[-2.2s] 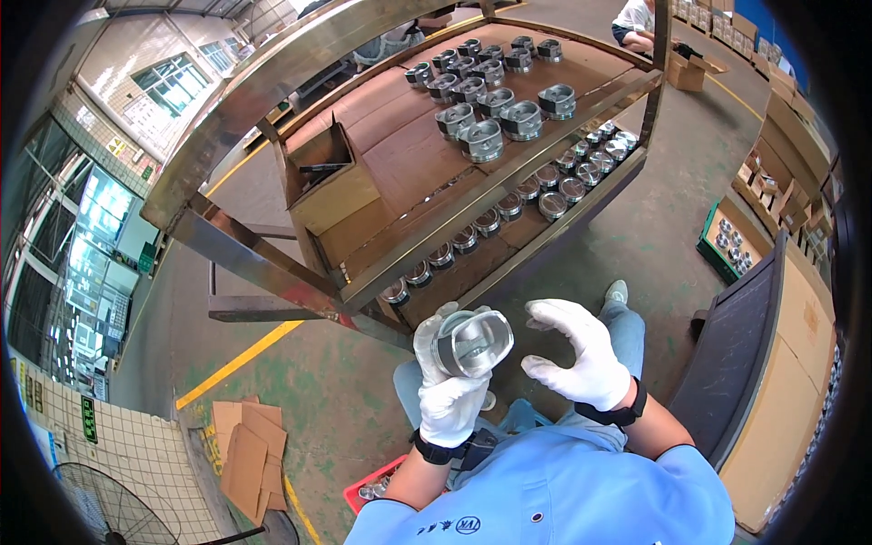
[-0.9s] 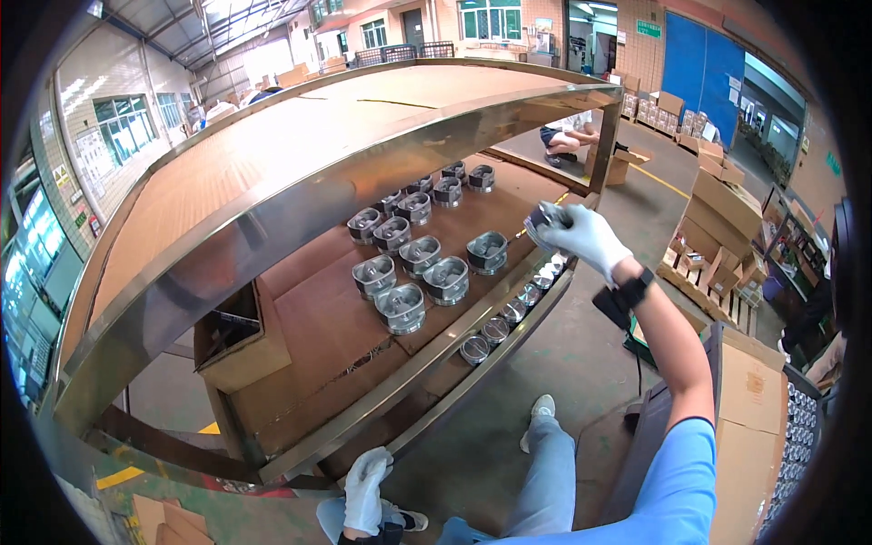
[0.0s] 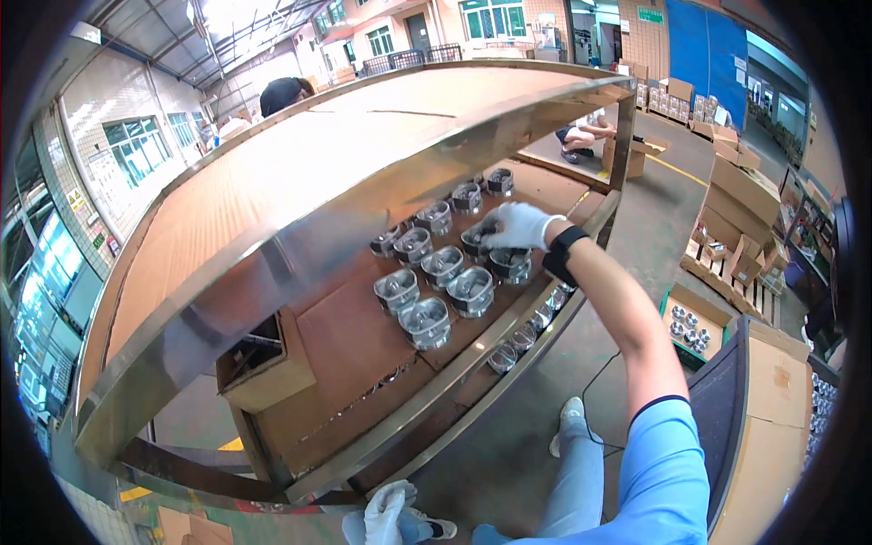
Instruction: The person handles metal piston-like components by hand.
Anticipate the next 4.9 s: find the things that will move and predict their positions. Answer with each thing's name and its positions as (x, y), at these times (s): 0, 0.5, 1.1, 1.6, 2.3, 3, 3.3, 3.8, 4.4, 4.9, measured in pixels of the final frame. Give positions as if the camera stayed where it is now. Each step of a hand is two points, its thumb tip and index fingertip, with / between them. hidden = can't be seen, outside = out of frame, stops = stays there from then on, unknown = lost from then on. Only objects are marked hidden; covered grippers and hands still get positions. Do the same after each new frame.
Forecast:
metal piston: (501, 358) (501, 358) (491, 355) (514, 477) (471, 532) (456, 540) outside outside outside outside
left hand: (399, 495)/(404, 484) (449, 487)/(451, 475) (426, 518)/(422, 503) (486, 521)/(490, 507) (437, 526)/(453, 522) (411, 536)/(475, 525) (388, 543)/(455, 522) outside/(423, 516) outside/(401, 530) outside/(467, 531)
right hand: (485, 246)/(489, 231) (509, 383)/(512, 360) (486, 360)/(494, 342) (524, 452)/(483, 463) (490, 520)/(471, 507) (480, 526)/(463, 514) (482, 535)/(465, 516) outside/(459, 517) (468, 544)/(450, 527) (473, 536)/(447, 520)

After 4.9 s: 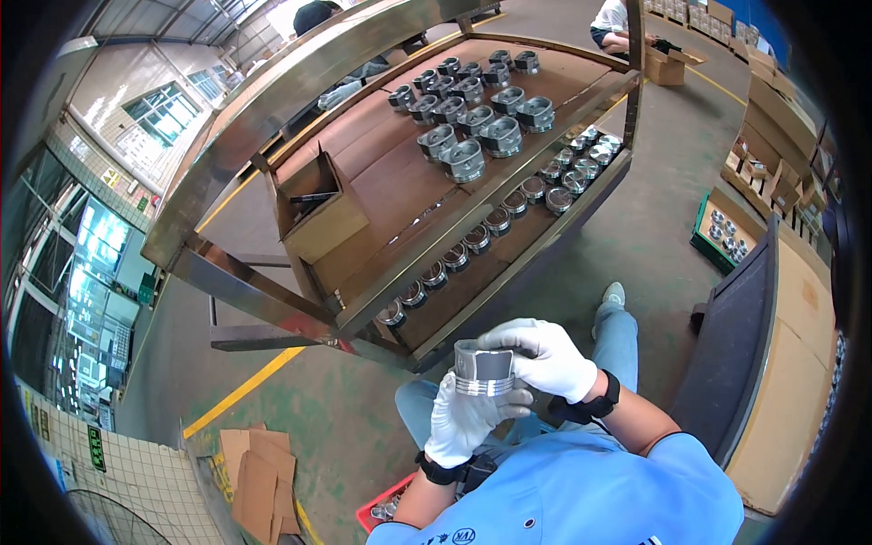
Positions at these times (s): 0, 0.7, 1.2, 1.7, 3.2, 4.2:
metal piston: (484, 368) (443, 381) (466, 374) (446, 367) (419, 194) (419, 194)
metal piston: (411, 294) (411, 294) (411, 294) (411, 294) hidden (487, 354)
left hand: (435, 372)/(505, 361) (466, 425)/(438, 338) (498, 396)/(425, 349) (474, 396)/(428, 329) unknown
right hand: (510, 362)/(486, 340) (489, 411)/(474, 362) (495, 394)/(484, 333) (492, 391)/(492, 320) (472, 187)/(457, 168) (508, 369)/(494, 352)

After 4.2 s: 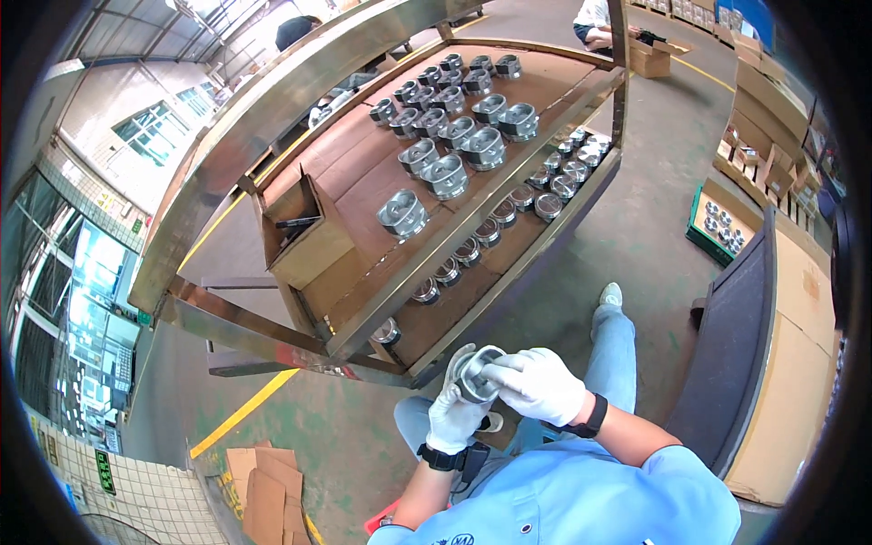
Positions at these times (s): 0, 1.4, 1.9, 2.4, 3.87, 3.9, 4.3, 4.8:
metal piston: (478, 375) (453, 384) (456, 390) (467, 385) (447, 424) (447, 424) (465, 398) (466, 393)
left hand: (452, 389)/(470, 348) (415, 405)/(472, 370) (498, 413)/(417, 365) (496, 408)/(424, 369) (447, 447)/(412, 381) (446, 448)/(411, 382) (490, 433)/(424, 368) (495, 418)/(419, 366)
right hand: (501, 388)/(485, 372) (491, 399)/(476, 356) (500, 382)/(476, 344) (494, 377)/(479, 364) (498, 425)/(462, 395) (499, 425)/(461, 396) (504, 399)/(476, 354) (513, 383)/(499, 324)

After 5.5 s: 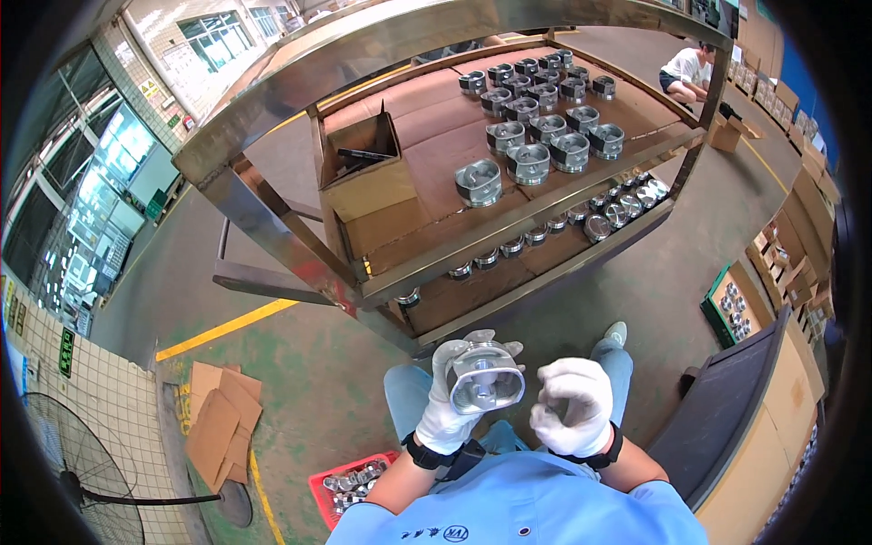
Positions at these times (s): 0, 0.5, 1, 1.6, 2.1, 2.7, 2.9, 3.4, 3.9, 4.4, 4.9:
metal piston: (485, 380) (513, 341) (489, 125) (457, 153) stops
metal piston: (461, 270) hidden hidden hidden hidden (495, 341) (511, 344) (535, 364) (517, 365) (499, 358) (489, 362)
left hand: (485, 399)/(470, 345) (525, 376)/(495, 306) (474, 280)/(459, 269) (468, 278)/(455, 269) (449, 275)/(442, 267) (466, 324)/(500, 314) (485, 327)/(507, 307) (491, 374)/(510, 338) (484, 366)/(536, 359) (466, 368)/(492, 331) (519, 396)/(450, 331)
right hand: (536, 408)/(545, 388) (529, 359)/(526, 339) (499, 128)/(500, 117) (487, 130)/(483, 120) (630, 329)/(623, 311) (524, 362)/(515, 340) (532, 361)/(528, 340) (552, 358)/(533, 354) (543, 360)/(533, 339) (519, 391)/(528, 335) (536, 365)/(533, 322)

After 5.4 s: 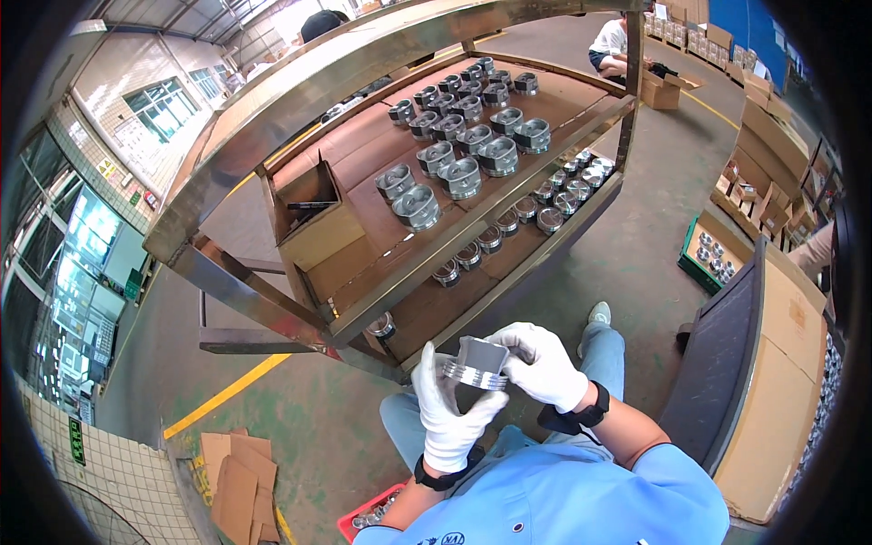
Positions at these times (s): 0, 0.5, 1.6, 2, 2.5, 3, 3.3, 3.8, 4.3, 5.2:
metal piston: (477, 364) (467, 367) (466, 387) (467, 377) (443, 374) (374, 423) (368, 429) (362, 426) (340, 415) (342, 429)
left hand: (502, 396)/(430, 347) (487, 398)/(435, 338) (491, 414)/(431, 356) (488, 414)/(437, 343) (433, 408)/(421, 348) (351, 448)/(362, 389) (345, 454)/(362, 405) (330, 456)/(349, 411) (319, 424)/(352, 386) (305, 447)/(322, 412)
right hand: (509, 362)/(487, 346) (514, 360)/(493, 332) (484, 407)/(482, 337) (488, 406)/(484, 343) (444, 291)/(423, 257) (340, 202)/(343, 193) (333, 201)/(337, 194) (313, 179)/(326, 178) (452, 411)/(439, 390) (434, 419)/(407, 406)

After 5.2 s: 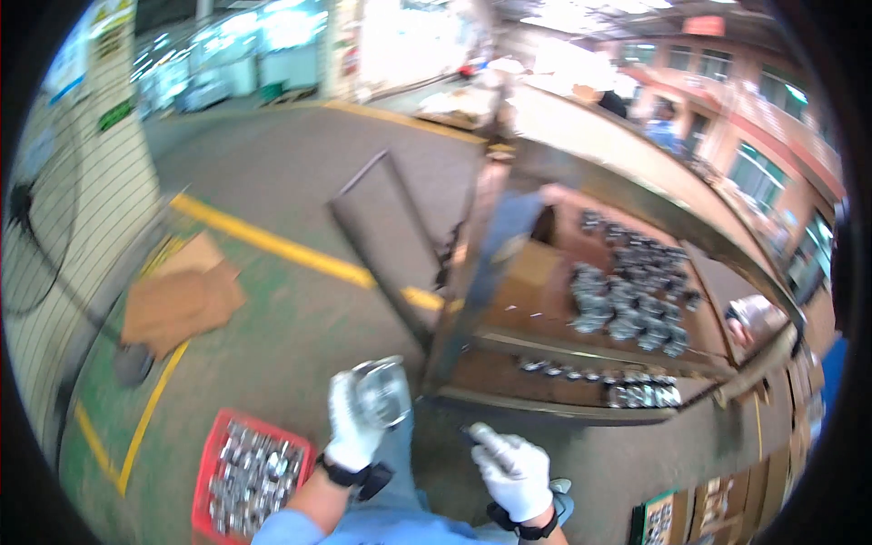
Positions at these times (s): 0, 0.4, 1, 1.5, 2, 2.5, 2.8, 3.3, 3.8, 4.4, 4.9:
metal piston: (380, 391) (372, 402) (325, 410) hidden hidden hidden hidden hidden hidden hidden hidden
thin dark hand tool: (477, 439) (388, 424) (416, 424) (400, 443) (404, 439) (486, 392) (557, 240) (533, 233) hidden hidden hidden
left hand: (333, 371)/(377, 362) (330, 381)/(378, 369) (299, 407)/(325, 403) (271, 384)/(307, 376) (330, 365)/(381, 366) (382, 391)/(408, 351) (394, 396)/(417, 386) (462, 410)/(469, 399) (480, 414)/(477, 401) (441, 340)/(432, 337) (457, 346)/(449, 336)
right hand: (476, 454)/(475, 430) (414, 448)/(398, 425) (446, 442)/(425, 423) (416, 459)/(404, 441) (423, 461)/(416, 439) (510, 415)/(505, 393) (568, 248)/(567, 248) (527, 247)/(536, 231) (581, 260)/(597, 240) (574, 503)/(579, 488) (569, 488)/(571, 475)

